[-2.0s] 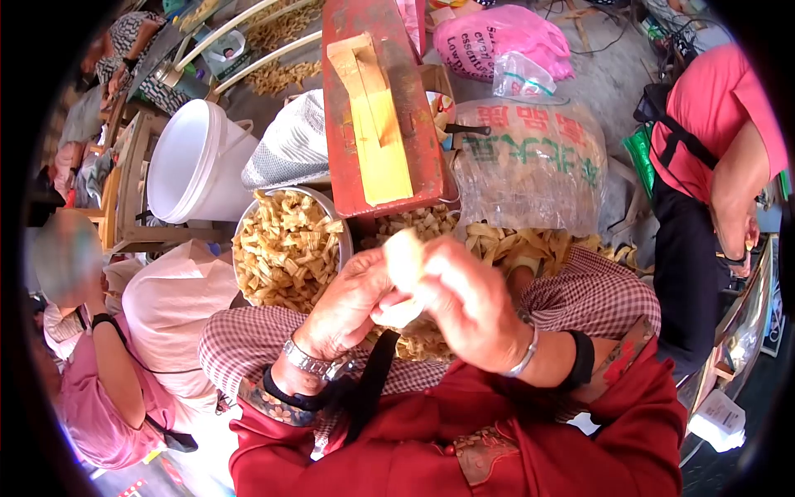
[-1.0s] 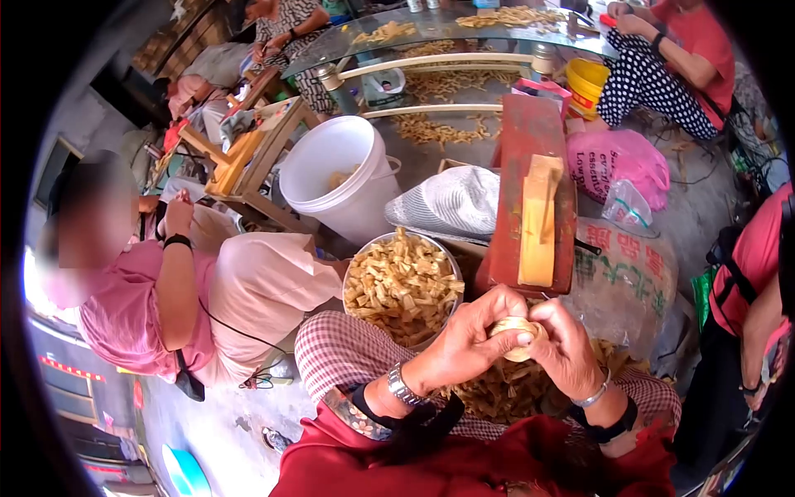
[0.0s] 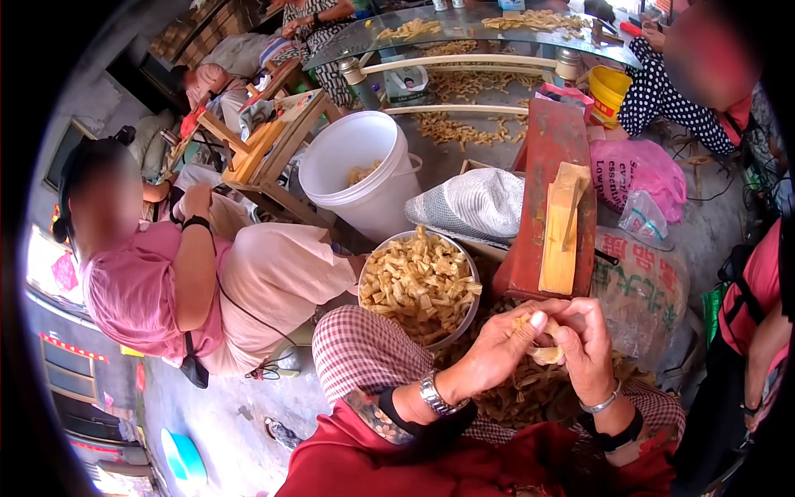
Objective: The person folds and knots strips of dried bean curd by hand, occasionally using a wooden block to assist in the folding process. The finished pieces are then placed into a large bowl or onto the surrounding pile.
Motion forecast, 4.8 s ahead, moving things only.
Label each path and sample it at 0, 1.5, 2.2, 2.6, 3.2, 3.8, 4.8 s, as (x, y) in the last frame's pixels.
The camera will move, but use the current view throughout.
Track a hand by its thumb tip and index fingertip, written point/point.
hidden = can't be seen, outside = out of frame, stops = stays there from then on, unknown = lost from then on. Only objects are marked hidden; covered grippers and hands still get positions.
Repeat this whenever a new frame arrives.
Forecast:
long dried bean curd strip: (543, 342) (533, 327) (589, 225) (574, 240) (584, 238) (500, 333) (553, 359)
left hand: (545, 318)/(563, 308) (539, 306)/(533, 309) (564, 196)/(560, 203) (548, 218)/(542, 229) (551, 211)/(541, 221) (524, 347)/(521, 346) (550, 346)/(555, 339)
right hand: (562, 325)/(566, 310) (548, 347)/(553, 339) (622, 241)/(626, 255) (596, 253)/(604, 266) (605, 252)/(607, 263) (546, 348)/(540, 351) (564, 342)/(554, 351)

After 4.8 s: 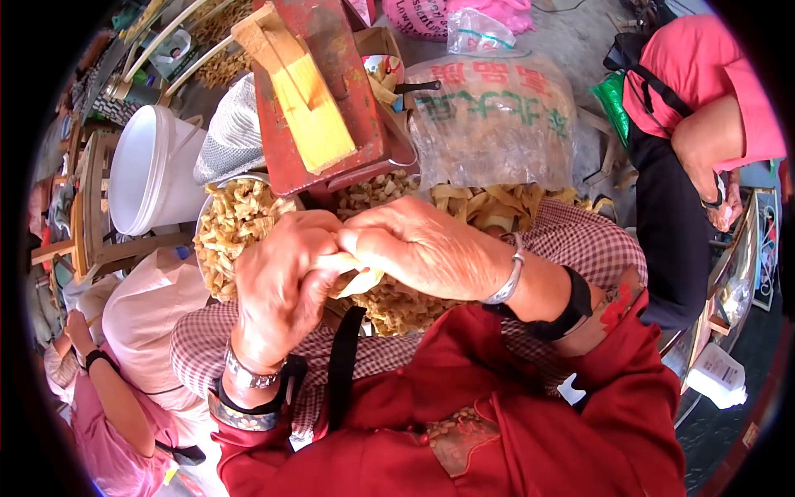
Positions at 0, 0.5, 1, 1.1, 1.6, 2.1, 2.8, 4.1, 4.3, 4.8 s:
long dried bean curd strip: (353, 273) (324, 260) (346, 290) (342, 291) (313, 274) (339, 241) (309, 226) (350, 263) (364, 276) (337, 222)
left hand: (340, 257)/(334, 246) (320, 272)/(347, 216) (300, 242)/(371, 232) (293, 238)/(371, 242) (295, 227)/(347, 247) (271, 217)/(316, 200) (252, 207)/(261, 204) (342, 235)/(339, 252) (373, 246)/(384, 269) (322, 231)/(324, 217)
right hand: (347, 245)/(361, 254) (349, 236)/(355, 242) (352, 244)/(341, 193) (359, 252)/(348, 213) (349, 272)/(342, 259) (376, 252)/(396, 254) (363, 237)/(390, 229) (301, 374)/(319, 356) (326, 386)/(338, 375) (340, 198)/(340, 205)

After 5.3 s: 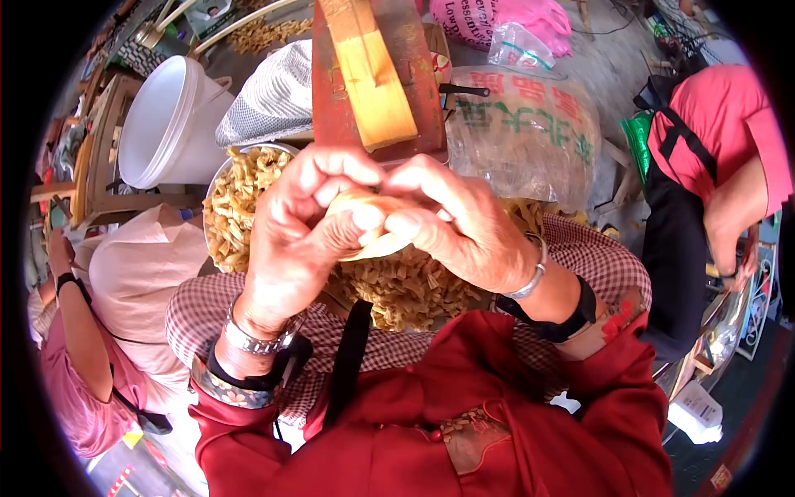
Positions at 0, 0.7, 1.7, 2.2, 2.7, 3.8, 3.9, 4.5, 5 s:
long dried bean curd strip: (370, 230) (405, 224) (383, 209) (378, 206) (359, 44) (445, 236) (429, 234) (386, 244) (392, 247)
left hand: (372, 209)/(372, 169) (443, 275)/(403, 128) (281, 153)/(369, 178) (362, 184)/(374, 190) (281, 33)/(305, 42) (427, 253)/(423, 276) (411, 259)/(408, 273) (383, 238)/(378, 228) (381, 232)/(401, 202)
right hand: (388, 217)/(394, 197) (418, 187)/(397, 200) (451, 187)/(451, 196) (400, 222)/(408, 217) (425, 46)/(454, 61) (330, 403)/(336, 390) (335, 371)/(345, 356) (393, 232)/(402, 248) (408, 233)/(413, 228)

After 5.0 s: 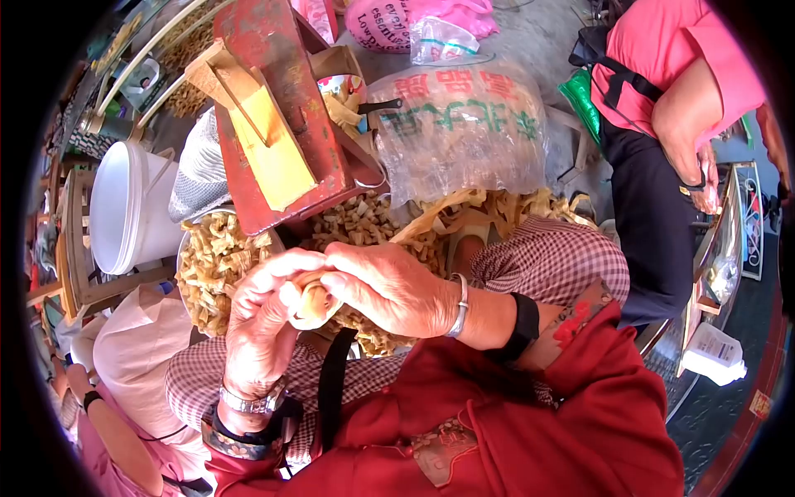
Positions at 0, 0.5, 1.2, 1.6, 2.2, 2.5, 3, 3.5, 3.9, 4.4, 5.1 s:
long dried bean curd strip: (313, 302) (316, 281) (312, 246) (297, 268) (216, 141) (277, 112) (359, 270) (365, 268) (306, 286) (297, 313) (310, 292)
left hand: (290, 296)/(311, 257) (309, 273)/(327, 242) (233, 247)/(279, 243) (277, 258)/(285, 255) (161, 155)/(173, 151) (213, 126)/(220, 130) (321, 279)/(339, 302) (330, 298)/(336, 306) (282, 307)/(275, 307) (267, 312)/(275, 273) (284, 272)/(310, 243)
right hand: (326, 284)/(334, 275) (319, 279)/(318, 253) (351, 245)/(365, 249) (317, 278)/(332, 270) (271, 130)/(300, 127) (305, 105)/(314, 104) (279, 382)/(298, 371) (288, 405)/(299, 397) (286, 294)/(299, 294) (300, 311)/(310, 293) (317, 274)/(317, 262)

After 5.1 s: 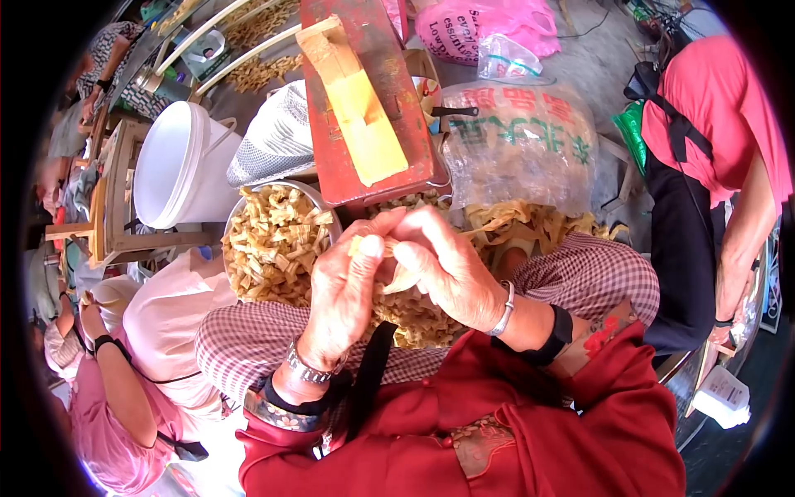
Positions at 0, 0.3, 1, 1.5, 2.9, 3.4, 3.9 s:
long dried bean curd strip: (390, 263) (393, 273) (378, 246) (339, 140) (433, 247) (365, 269) (354, 311)
left hand: (375, 238)/(395, 220) (345, 223)/(412, 239) (366, 231)/(367, 230) (278, 125)/(289, 142) (390, 265)/(392, 271) (365, 261)/(363, 254) (340, 298)/(355, 261)
right hand: (401, 247)/(399, 238) (422, 233)/(410, 236) (398, 260)/(403, 251) (391, 136)/(417, 144) (347, 431)/(358, 409) (361, 249)/(361, 268) (368, 297)/(386, 285)

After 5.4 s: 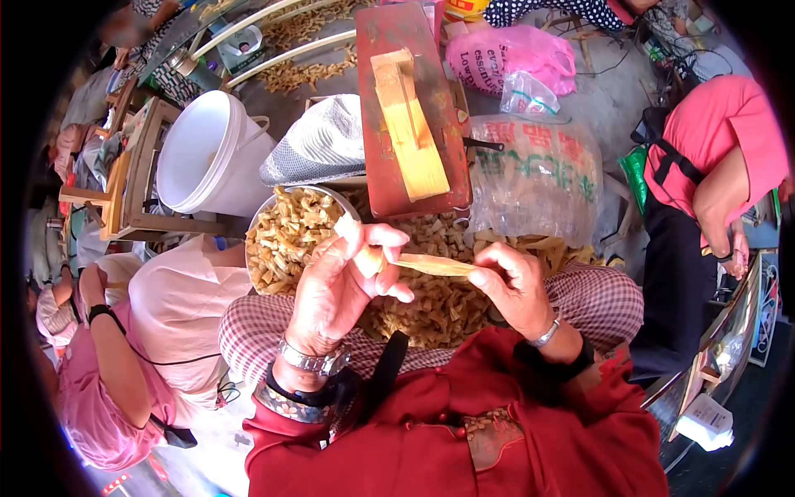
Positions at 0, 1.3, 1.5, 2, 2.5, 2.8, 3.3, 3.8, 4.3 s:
long dried bean curd strip: (422, 263) (421, 112) (423, 134) (394, 278) (401, 260) (421, 232) (406, 249) stops
left hand: (342, 225)/(395, 231) (383, 91)/(383, 107) (386, 112)/(383, 129) (432, 264)/(423, 265) (435, 261)/(439, 257) (415, 259)/(419, 250) (410, 250)/(401, 236) (429, 259)/(431, 215) (382, 208)/(434, 220)
right hand: (470, 271)/(480, 270) (465, 114)/(474, 120) (458, 137)/(466, 143) (396, 297)/(426, 280) (420, 268)/(430, 263) (433, 228)/(429, 236) (411, 252)/(420, 240) (427, 244)/(418, 233) (453, 237)/(449, 213)

